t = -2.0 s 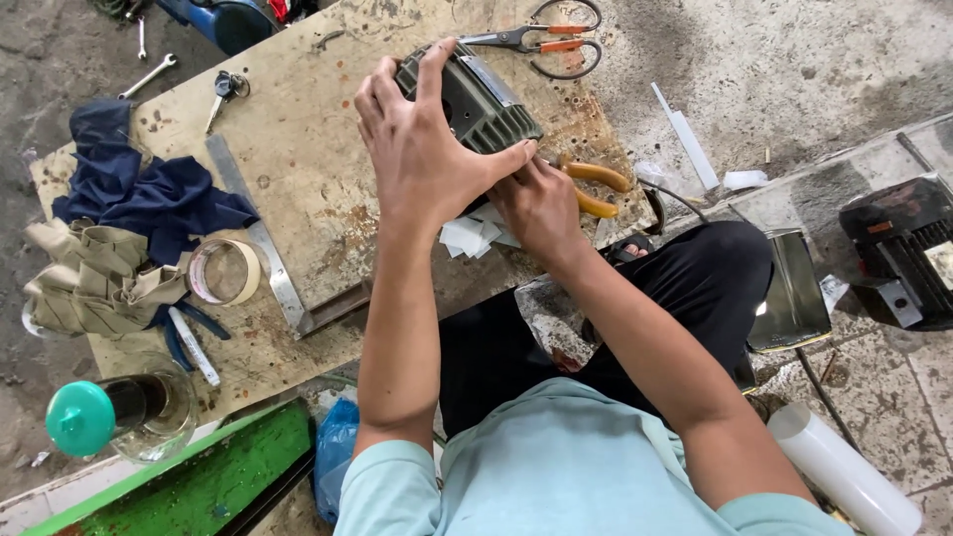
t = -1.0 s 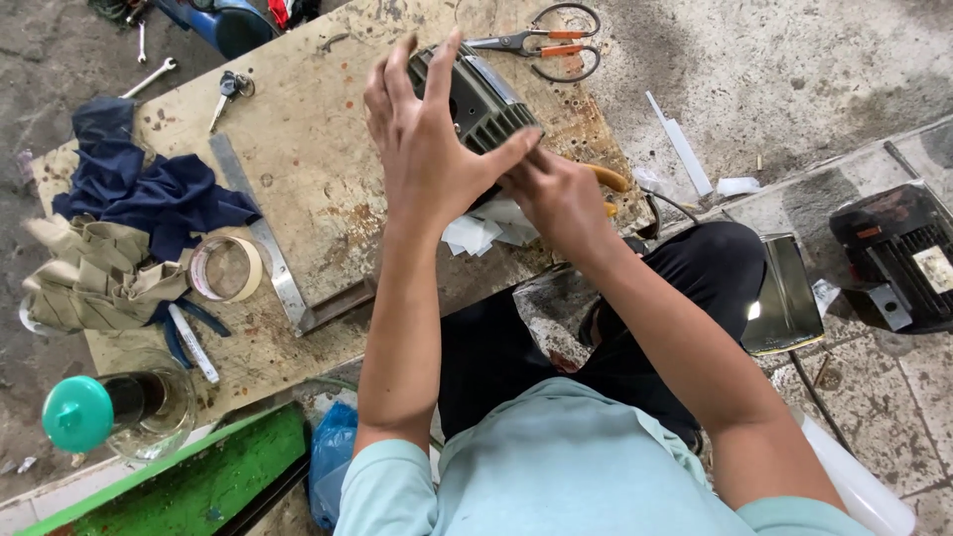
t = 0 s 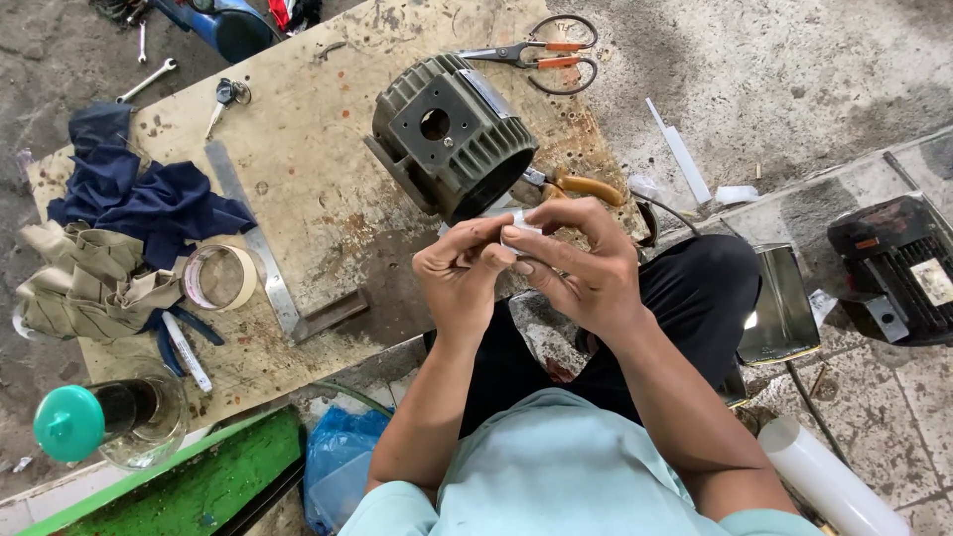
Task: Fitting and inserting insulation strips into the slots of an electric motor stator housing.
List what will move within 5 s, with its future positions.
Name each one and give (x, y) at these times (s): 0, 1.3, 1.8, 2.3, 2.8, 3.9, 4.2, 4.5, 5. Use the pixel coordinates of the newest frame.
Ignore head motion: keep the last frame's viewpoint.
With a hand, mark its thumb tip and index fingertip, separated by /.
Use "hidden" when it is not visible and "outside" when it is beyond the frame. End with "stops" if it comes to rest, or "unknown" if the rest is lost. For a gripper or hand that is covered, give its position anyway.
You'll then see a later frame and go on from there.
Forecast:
left hand: (525, 245)/(510, 217) (471, 199)/(386, 111) (453, 212)/(398, 125) (456, 211)/(398, 127) (460, 209)/(403, 125) (450, 209)/(403, 124) (456, 206)/(399, 128) (483, 245)/(482, 221) (503, 233)/(477, 187)
right hand: (515, 253)/(507, 233) (486, 182)/(491, 187) (478, 184)/(491, 178) (479, 191)/(492, 182) (477, 202)/(484, 193) (472, 178)/(486, 175) (501, 226)/(498, 209) (504, 222)/(502, 213) (533, 208)/(528, 199)

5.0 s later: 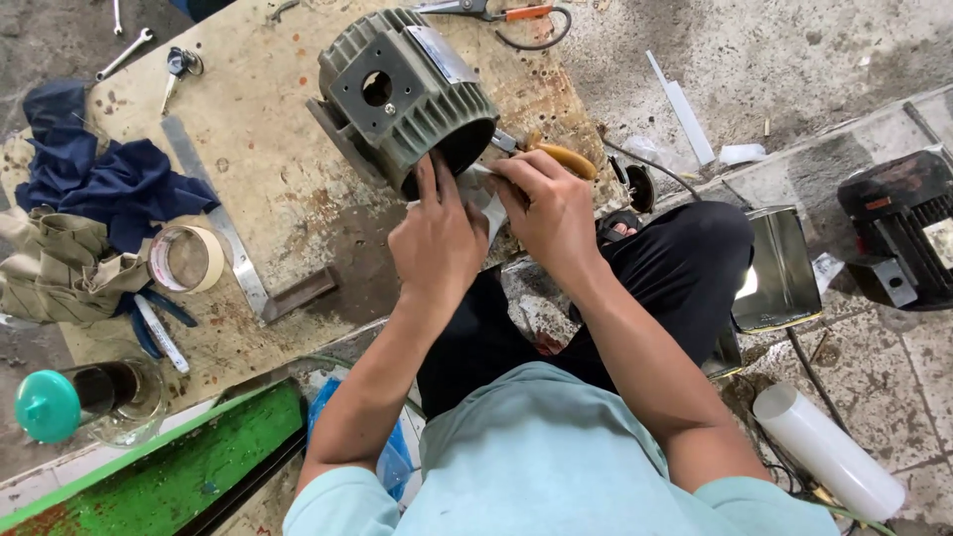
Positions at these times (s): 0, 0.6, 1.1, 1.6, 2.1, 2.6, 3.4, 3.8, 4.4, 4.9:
yellow-handled pliers: (548, 155) (548, 155) (548, 155) (548, 155) (548, 155) (548, 155) (523, 235) (523, 253) (525, 235) (556, 221)
white insulation strip: (482, 176) (466, 199) (478, 217) (478, 224) (477, 213) (477, 211) (462, 216) (470, 216) (470, 209) (500, 220)
left hand: (469, 205)/(439, 157) (478, 212)/(464, 177) (470, 217)/(473, 207) (469, 220)/(471, 209) (470, 222)/(470, 201) (460, 211)/(468, 205) (460, 221)/(456, 198) (470, 221)/(461, 202) (474, 220)/(467, 201) (490, 219)/(469, 198)
right hand: (496, 178)/(490, 168) (479, 234)/(473, 209) (489, 213)/(482, 208) (485, 221)/(481, 216) (484, 201)/(480, 203) (490, 214)/(480, 197) (514, 264)/(498, 209) (506, 270)/(486, 245) (516, 247)/(509, 215) (511, 221)/(514, 199)

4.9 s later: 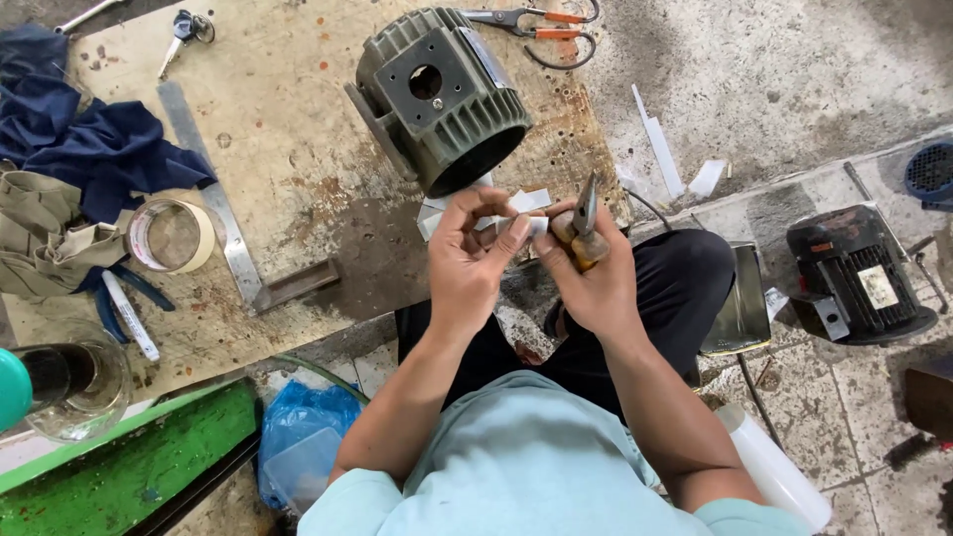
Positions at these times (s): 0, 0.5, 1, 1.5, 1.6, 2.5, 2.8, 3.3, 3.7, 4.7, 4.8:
yellow-handled pliers: (587, 232) (597, 227) (580, 246) (578, 238) (577, 240) (559, 256) (551, 268) (565, 257) (557, 231) (543, 234) (580, 203)
white insulation strip: (533, 226) (529, 235) (519, 229) (518, 224) (519, 223) (516, 228) (513, 239) (521, 230) (499, 210) (501, 202) (489, 199)
left hand: (525, 224)/(505, 203) (520, 235)/(518, 222) (511, 230)/(510, 220) (504, 225)/(511, 215) (500, 226)/(511, 218) (507, 224)/(509, 224) (505, 228)/(510, 233) (512, 228)/(520, 221) (495, 215)/(495, 192) (495, 208)/(489, 184) (481, 206)/(483, 182)
right hand: (543, 228)/(548, 208) (536, 225)/(563, 254) (523, 226)/(525, 225) (519, 219)/(519, 216) (519, 221)/(521, 222) (517, 227)/(521, 228) (517, 232)/(518, 237) (531, 225)/(535, 226) (541, 237)/(528, 201) (534, 248)/(535, 191) (571, 220)/(574, 161)

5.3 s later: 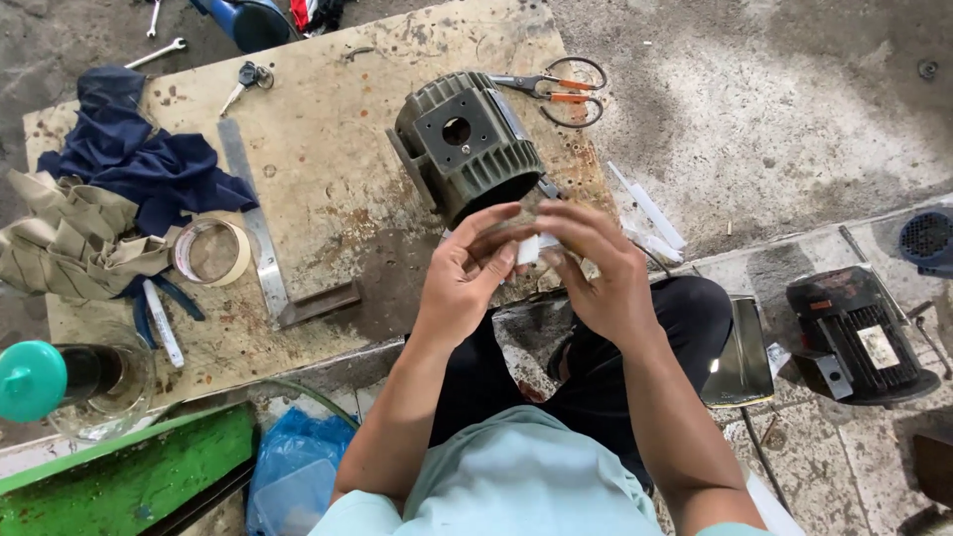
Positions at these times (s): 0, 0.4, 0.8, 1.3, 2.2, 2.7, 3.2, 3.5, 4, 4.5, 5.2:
left hand: (515, 248)/(517, 206) (543, 263)/(540, 245) (536, 256)/(535, 239) (539, 264)/(546, 254) (527, 249)/(519, 235) (534, 254)/(526, 241) (535, 259)/(546, 254) (524, 247)/(514, 227) (536, 254)/(525, 229) (518, 265)/(508, 245) (464, 222)/(385, 127)
right hand: (543, 248)/(532, 224) (550, 252)/(554, 238) (551, 243)/(542, 236) (556, 248)/(537, 243) (550, 240)/(540, 236) (537, 247)/(537, 237) (551, 248)/(526, 238) (542, 243)/(553, 218) (535, 263)/(526, 245) (511, 272)/(513, 248) (495, 195)/(499, 196)

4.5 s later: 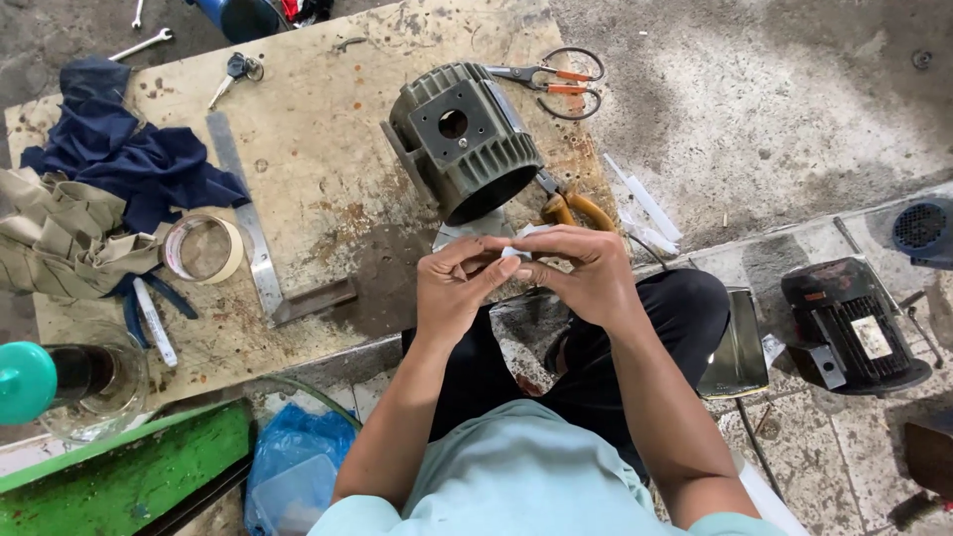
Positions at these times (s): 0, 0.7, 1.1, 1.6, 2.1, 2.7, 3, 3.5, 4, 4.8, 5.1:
white insulation strip: hidden hidden hidden hidden hidden hidden hidden (531, 243) (511, 253) (532, 265) (536, 255)
left hand: (516, 260)/(506, 240) (460, 216)/(379, 118) (468, 217)/(387, 126) (462, 218)/(383, 122) (458, 217)/(381, 117) (454, 219)/(378, 118) (468, 211)/(376, 122) (462, 217)/(371, 158) (512, 272)/(509, 232) (524, 262)/(526, 253) (531, 259)/(534, 249)
right hand: (509, 267)/(512, 243) (493, 188)/(497, 190) (495, 187)/(499, 184) (488, 192)/(493, 188) (483, 192)/(488, 193) (487, 184)/(494, 182) (490, 183)/(497, 168) (512, 237)/(510, 216) (521, 248)/(517, 235) (538, 260)/(534, 259) (541, 252)/(541, 249)

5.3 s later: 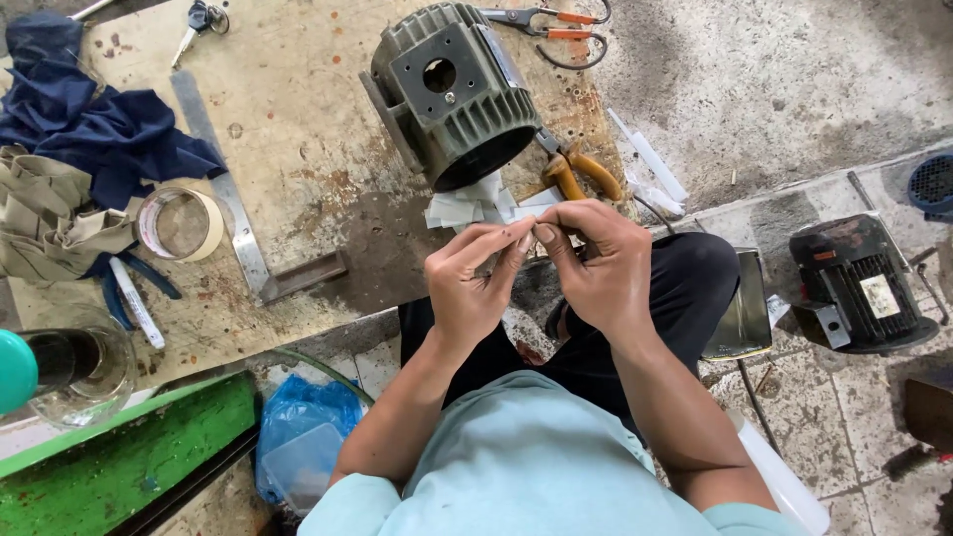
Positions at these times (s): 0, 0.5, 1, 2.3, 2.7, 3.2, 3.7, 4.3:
yellow-handled pliers: (572, 167) (572, 167) (572, 167) (562, 160) (572, 241) (552, 249) (607, 225) (611, 238)
white insulation strip: (533, 226) (540, 226) (532, 236) (497, 212) (514, 220) (515, 219) (500, 215) (542, 239)
left hand: (526, 233)/(532, 221) (535, 232)/(536, 217) (524, 230)/(527, 227) (497, 221)/(491, 196) (507, 223)/(501, 197) (514, 226)/(508, 202) (505, 223)/(506, 192) (536, 238)/(538, 225)
right hand: (538, 219)/(538, 224) (556, 220)/(549, 219) (546, 230)/(544, 230) (555, 178)/(565, 134) (554, 269)/(538, 217) (537, 264)/(539, 214) (568, 236)/(584, 174) (558, 228)/(579, 269)

